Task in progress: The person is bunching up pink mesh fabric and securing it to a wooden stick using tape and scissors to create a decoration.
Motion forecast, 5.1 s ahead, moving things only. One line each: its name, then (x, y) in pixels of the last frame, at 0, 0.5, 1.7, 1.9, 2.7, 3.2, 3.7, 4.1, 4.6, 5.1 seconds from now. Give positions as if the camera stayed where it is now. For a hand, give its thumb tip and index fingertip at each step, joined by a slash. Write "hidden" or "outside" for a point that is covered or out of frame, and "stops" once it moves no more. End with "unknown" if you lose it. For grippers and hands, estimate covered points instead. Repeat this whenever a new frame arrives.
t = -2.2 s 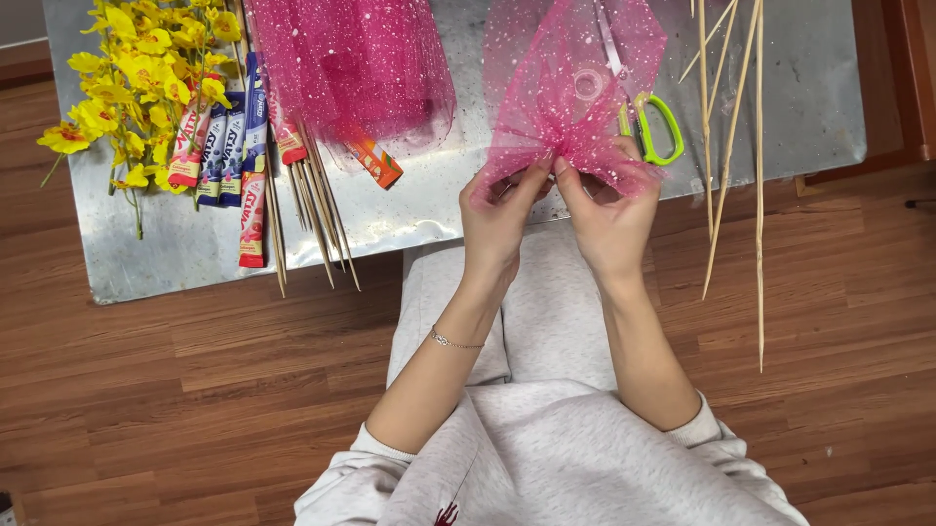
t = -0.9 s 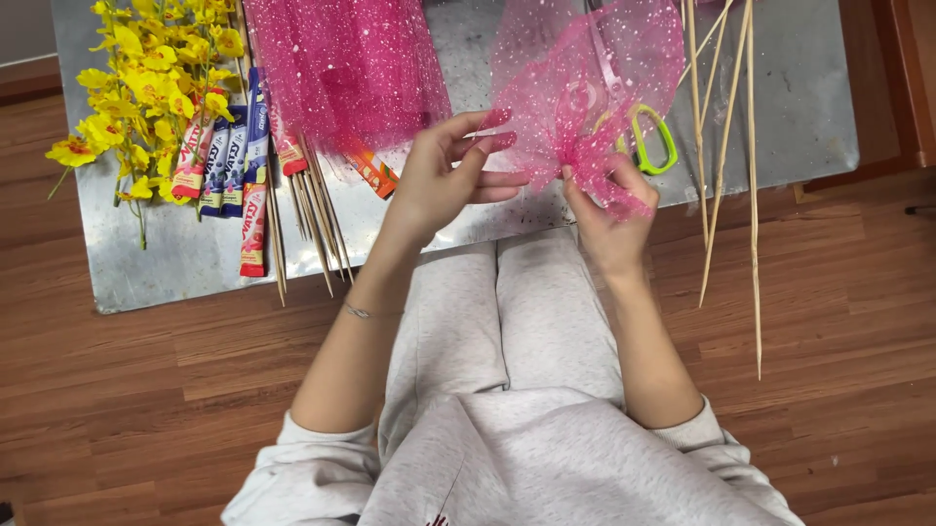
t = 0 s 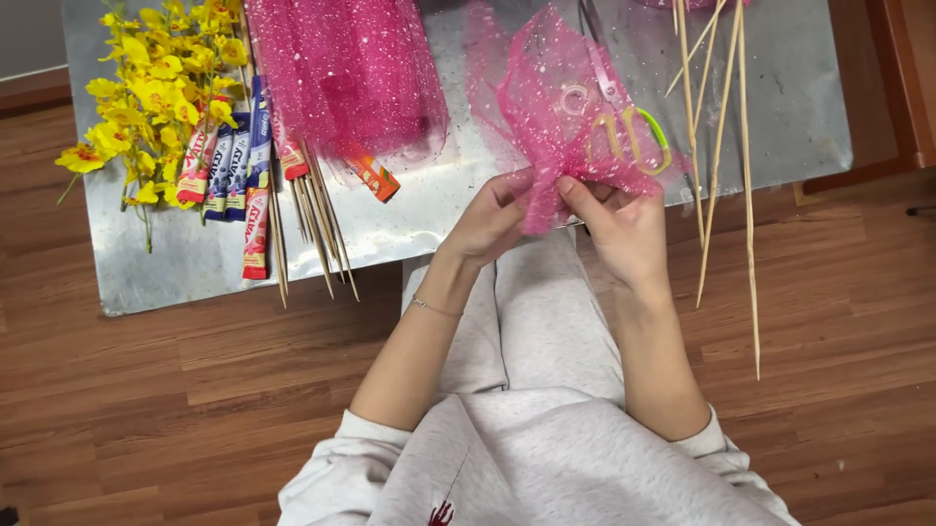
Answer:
small piece of pink glitter mesh: (563, 117) (552, 116) (539, 139) (537, 139) (545, 133) (561, 140) (543, 137) (553, 143) (551, 156) (557, 180)
left hand: (539, 195)/(555, 180) (552, 209)/(558, 188) (542, 201)/(541, 188) (540, 203)/(539, 187) (540, 197)/(549, 181) (547, 215)/(556, 205) (531, 204)/(542, 190) (528, 208)/(542, 198) (526, 222)/(538, 208) (532, 226)/(545, 220)
right hand: (559, 173)/(571, 166) (551, 180)/(563, 180) (550, 201)/(558, 191) (556, 203)/(561, 182) (551, 176)/(575, 156) (572, 200)/(590, 172) (603, 156)/(604, 97) (594, 115)/(582, 81) (605, 76)/(606, 53) (537, 125)/(470, 60)

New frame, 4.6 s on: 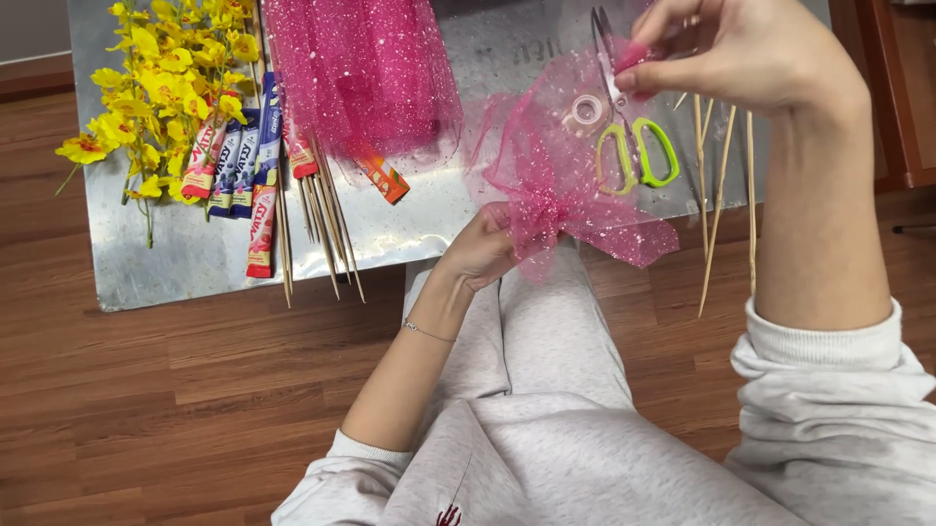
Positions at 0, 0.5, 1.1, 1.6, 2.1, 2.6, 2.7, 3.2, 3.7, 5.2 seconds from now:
small piece of pink glitter mesh: (567, 164) (572, 188) (573, 179) (561, 125) (572, 120) (578, 126) (576, 120) (578, 106) (572, 101) (556, 129)
left hand: (538, 229)/(550, 215) (545, 233)/(558, 227) (540, 227)/(550, 226) (536, 191)/(545, 175) (552, 191)/(556, 182) (554, 206)/(566, 201) (557, 204)/(567, 197) (563, 204)/(574, 198) (568, 209)/(574, 205) (545, 195)/(560, 196)
right hand: (627, 88)/(629, 65) (559, 133)/(494, 65) (567, 97)/(558, 86) outside (564, 184)/(584, 159) (575, 192)/(588, 168) (586, 178)/(599, 152) (542, 181)/(561, 181) (557, 141)/(569, 145) (620, 132)/(635, 56)

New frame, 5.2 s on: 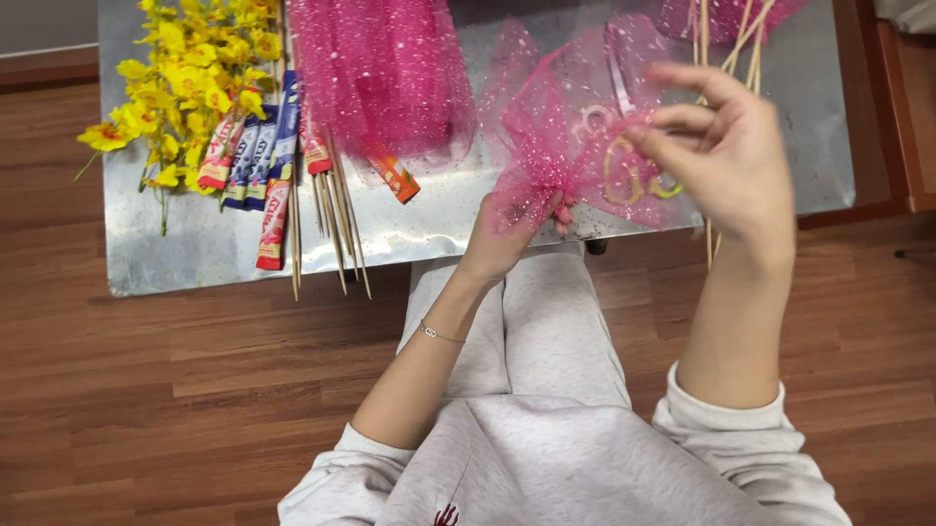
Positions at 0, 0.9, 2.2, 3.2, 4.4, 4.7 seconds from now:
small piece of pink glitter mesh: (570, 134) (569, 178) (459, 113) (382, 141) (329, 164) (287, 155)
left hand: (557, 198)/(571, 201) (558, 233)/(575, 231) (464, 186)/(486, 179) (400, 217)/(416, 211) (349, 211)/(356, 198) (328, 193)/(339, 186)
right hand: (634, 139)/(652, 67) (603, 124)/(580, 117) (527, 162)/(526, 147) (377, 177)/(390, 170) (379, 169)/(374, 174) (382, 161)/(370, 153)

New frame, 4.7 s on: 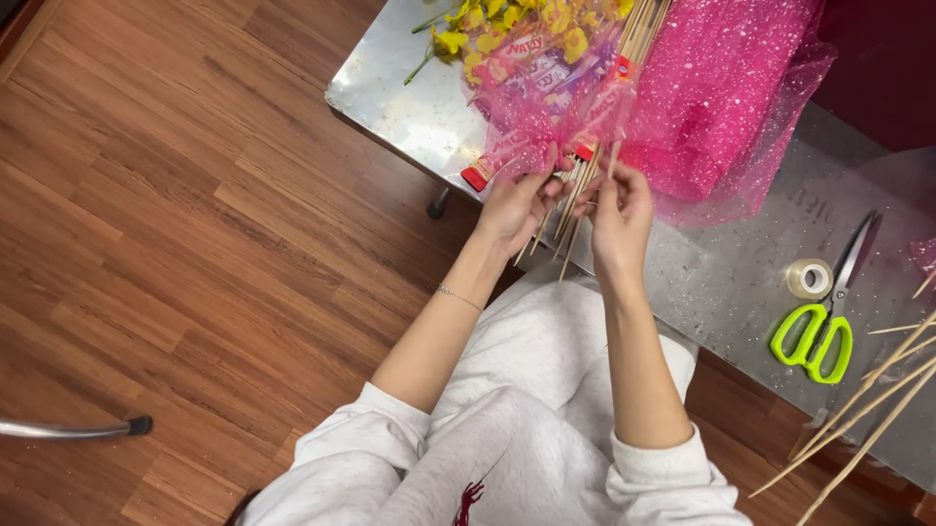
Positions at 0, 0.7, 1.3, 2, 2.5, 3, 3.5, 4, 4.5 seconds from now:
small piece of pink glitter mesh: (548, 102) (670, 103) (852, 213) (863, 239) (850, 261) (885, 305) (896, 330) (912, 328) (858, 320)
wooden skewer: (601, 183) (670, 262) (797, 351) (808, 376) (792, 375) (753, 413) (718, 401) (761, 406) (707, 389)
left hand: (549, 156)/(559, 157) (657, 163)/(655, 163) (824, 270)/(819, 274) (827, 293)/(827, 303) (817, 304)/(820, 307) (816, 353)/(821, 357) (798, 379)/(811, 380) (828, 368)/(837, 368) (778, 357)/(784, 363)
right hand: (617, 171)/(611, 156) (665, 272)/(685, 226) (784, 371)/(811, 338) (797, 390)/(822, 359) (796, 396)/(819, 362) (832, 341)/(853, 317) (836, 356)/(869, 328) outside outside

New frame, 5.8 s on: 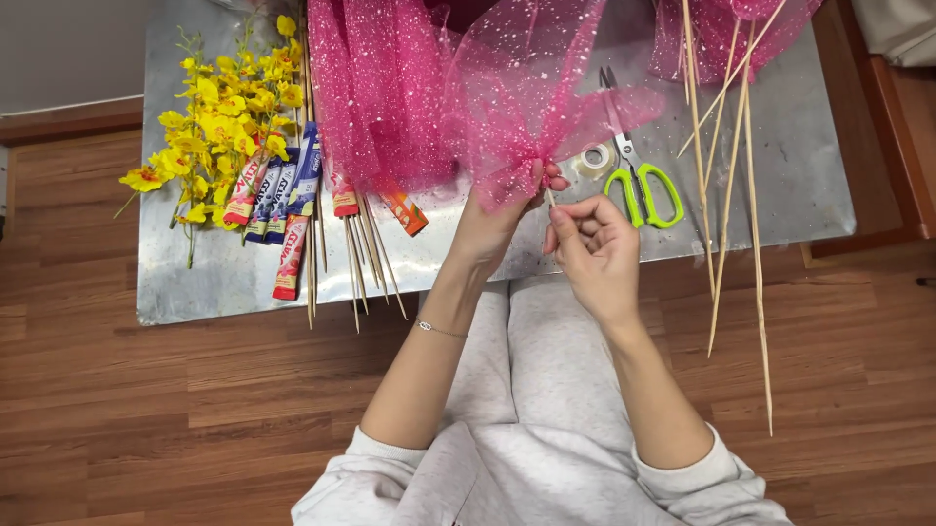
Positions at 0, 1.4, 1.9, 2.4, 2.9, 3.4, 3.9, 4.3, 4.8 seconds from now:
small piece of pink glitter mesh: (529, 102) (579, 134) (579, 137) (574, 136) (514, 122) (494, 111) (531, 115) (533, 112) (508, 103)
wooden skewer: (556, 226) (555, 291) (554, 295) (551, 294) (530, 273) (537, 272) (557, 304) (562, 312) (579, 300)
roll of clear tape: (592, 159) (592, 159) (592, 159) (592, 159) (592, 159) (565, 180) (594, 202) (602, 209) (577, 220)
left hand: (545, 167)/(551, 163) (564, 211)/(574, 207) (578, 216)/(588, 228) (575, 217)/(585, 228) (519, 193)/(530, 191) (489, 171)/(506, 172) (517, 173)/(540, 181) (515, 171)/(543, 178) (525, 155)/(555, 156)
right hand: (556, 211)/(555, 214) (554, 221)/(676, 134) (559, 186)/(590, 184) (571, 195)/(584, 193) (636, 144)/(642, 137) (571, 206)/(573, 191) (587, 225)/(597, 210) (597, 231)/(604, 219) (582, 244)/(589, 214)

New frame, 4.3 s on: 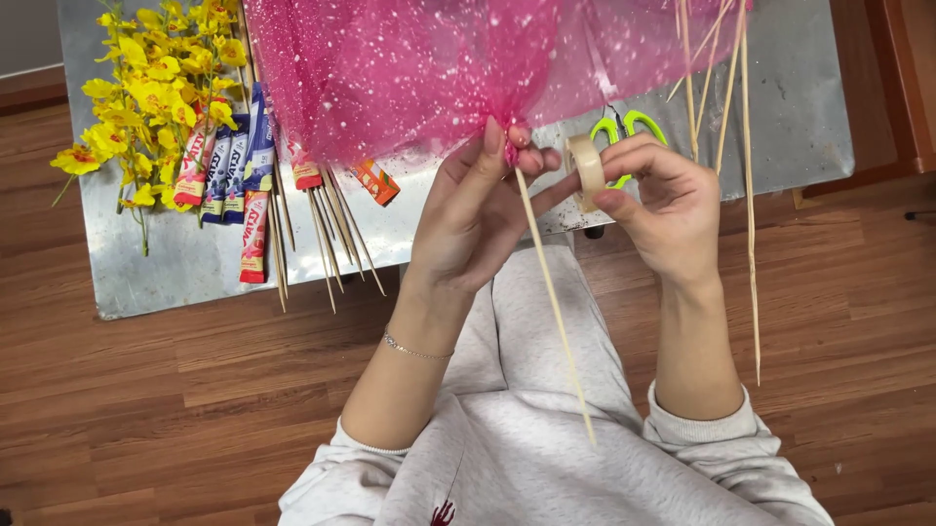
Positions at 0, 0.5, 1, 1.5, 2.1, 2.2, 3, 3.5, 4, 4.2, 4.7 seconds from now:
small piece of pink glitter mesh: (505, 61) (473, 53) (468, 52) (445, 54) (475, 72) (447, 72) (453, 63) stops
wooden skewer: (548, 285) (565, 272) (568, 277) (553, 296) (579, 290) (568, 291) (565, 301) (567, 297) (557, 297) (553, 302) (560, 297)
roll of clear tape: (586, 171) (558, 187) (559, 190) (565, 190) (571, 187) (572, 189) (566, 206) stops
left hand: (489, 133)/(521, 138) (497, 113)/(531, 113) (497, 108)/(530, 109) (487, 102)/(502, 95) (504, 127)/(537, 137) (495, 111)/(521, 113) (498, 100)/(516, 84) (494, 98)/(520, 91) (495, 94)/(516, 78) (498, 98)/(513, 81) (500, 101)/(523, 87)
right hand: (584, 193)/(592, 179) (569, 208)/(575, 175) (574, 208)/(585, 184) (580, 209)/(598, 180) (586, 211)/(604, 188) (591, 208)/(610, 180) (598, 209)/(588, 183) (592, 215)/(591, 183) (596, 197)/(591, 182) stops

